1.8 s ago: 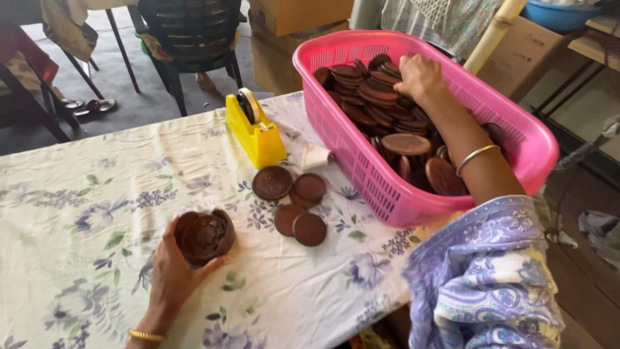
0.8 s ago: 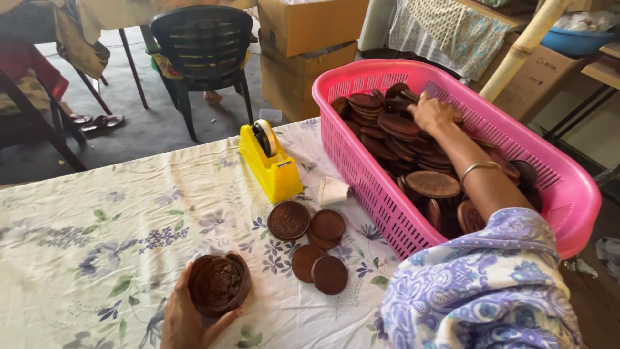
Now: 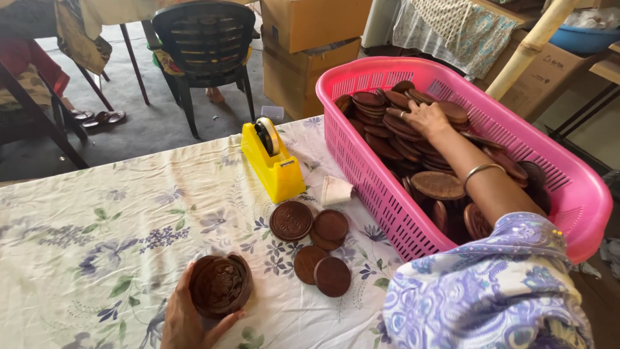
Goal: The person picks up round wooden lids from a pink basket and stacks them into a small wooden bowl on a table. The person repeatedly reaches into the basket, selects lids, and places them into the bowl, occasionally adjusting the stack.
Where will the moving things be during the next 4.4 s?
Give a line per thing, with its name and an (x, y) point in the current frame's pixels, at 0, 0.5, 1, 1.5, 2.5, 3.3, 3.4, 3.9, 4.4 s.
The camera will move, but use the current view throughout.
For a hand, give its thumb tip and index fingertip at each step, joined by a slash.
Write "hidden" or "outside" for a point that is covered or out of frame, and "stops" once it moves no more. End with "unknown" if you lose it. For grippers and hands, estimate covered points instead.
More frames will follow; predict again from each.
spiral-grooved wooden lid: hidden (417, 105) (442, 126) (388, 109) (221, 263) (213, 278) stops
left hand: (238, 314)/(187, 265) (238, 313)/(187, 264) (239, 314)/(187, 264) (245, 310)/(192, 261) (240, 305)/(181, 257) (232, 306)/(179, 259) (231, 306)/(177, 258) (226, 315)/(175, 267) (223, 318)/(171, 271)
right hand: (412, 112)/(387, 109) (419, 98)/(420, 89) (444, 111)/(438, 104) (385, 101)/(377, 83) (221, 242)/(220, 229) (399, 206)/(424, 156) (527, 228)/(559, 193) (491, 227)/(453, 176) (455, 178)/(462, 151)

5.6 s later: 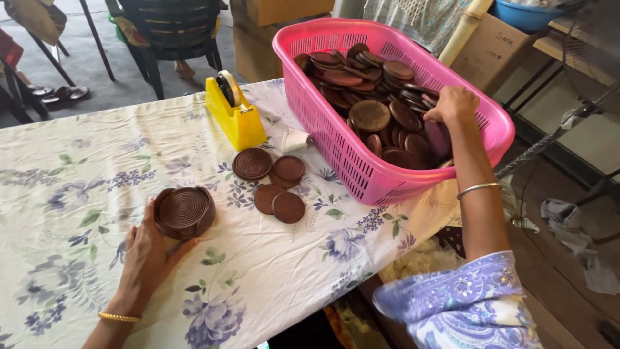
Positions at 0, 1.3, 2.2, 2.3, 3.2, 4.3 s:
plain reddish wooden lid: (438, 139) (379, 129) hidden hidden (383, 129) hidden
olive-brown wooden lid: (369, 115) (369, 115) (369, 115) (369, 115) (369, 95) hidden
right hand: (430, 120)/(448, 103) (389, 111)/(382, 104) (362, 145)/(342, 124) (361, 145)/(337, 128) (386, 90)/(385, 88) (406, 103)/(409, 105)

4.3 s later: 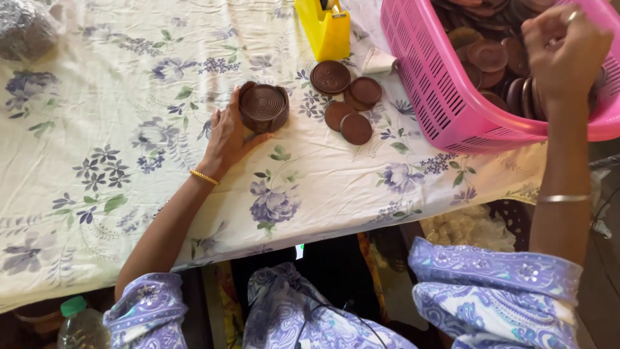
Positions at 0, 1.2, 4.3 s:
left hand: (272, 140)/(232, 89) (269, 142)/(235, 96) (262, 154)/(234, 110)
right hand: (537, 35)/(540, 38) (306, 248)/(303, 234) unknown

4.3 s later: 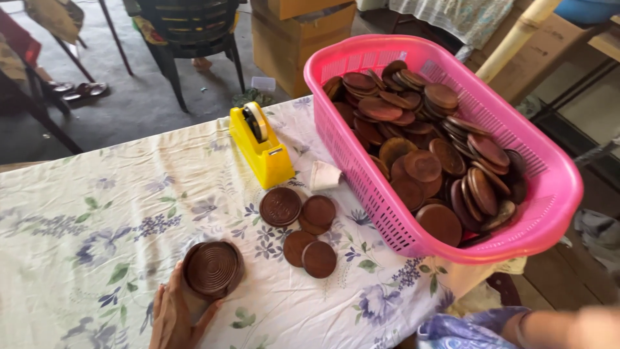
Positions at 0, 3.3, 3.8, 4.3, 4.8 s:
dark carved wooden lid: hidden (504, 153) (500, 125) (560, 45) (237, 242)

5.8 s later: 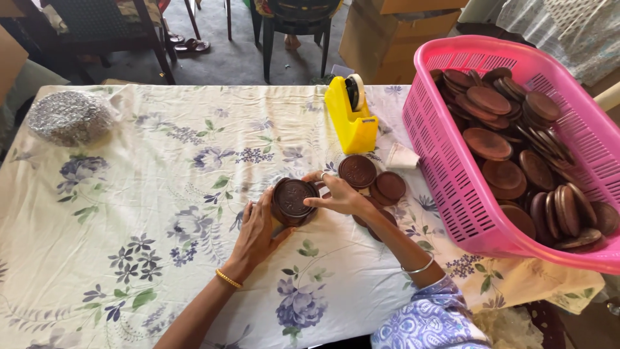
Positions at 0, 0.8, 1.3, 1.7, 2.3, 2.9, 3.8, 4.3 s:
brown floral-carved wooden lid: hidden hidden hidden hidden hidden (589, 211) (610, 171) (373, 205)
light brown carved wooden lid: hidden hidden (579, 199) (580, 196) (582, 188) (508, 137) stops
right hand: (305, 203)/(305, 179) (568, 172)/(601, 140) (568, 229)/(575, 190) (570, 228)/(569, 198) (585, 216)/(593, 193) (597, 166)/(609, 158) outside (394, 202)/(392, 190)

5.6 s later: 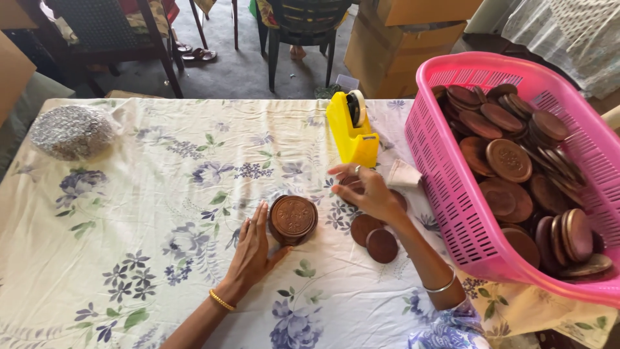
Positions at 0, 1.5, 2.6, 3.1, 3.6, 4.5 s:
rimmed engraved wooden lid: hidden (354, 179) (359, 183) (356, 190) (347, 206) (347, 206)
small dark wooden lid: hidden hidden hidden hidden (348, 183) (374, 176)
left hand: (290, 249)/(262, 206) (290, 235)/(260, 195) (286, 238)/(258, 199) (285, 241)/(262, 201) stops
right hand: (334, 190)/(333, 174) (339, 193)/(367, 161) (360, 179)/(369, 171) (348, 192)/(371, 171) (352, 184)/(355, 174) (368, 188)/(373, 173)

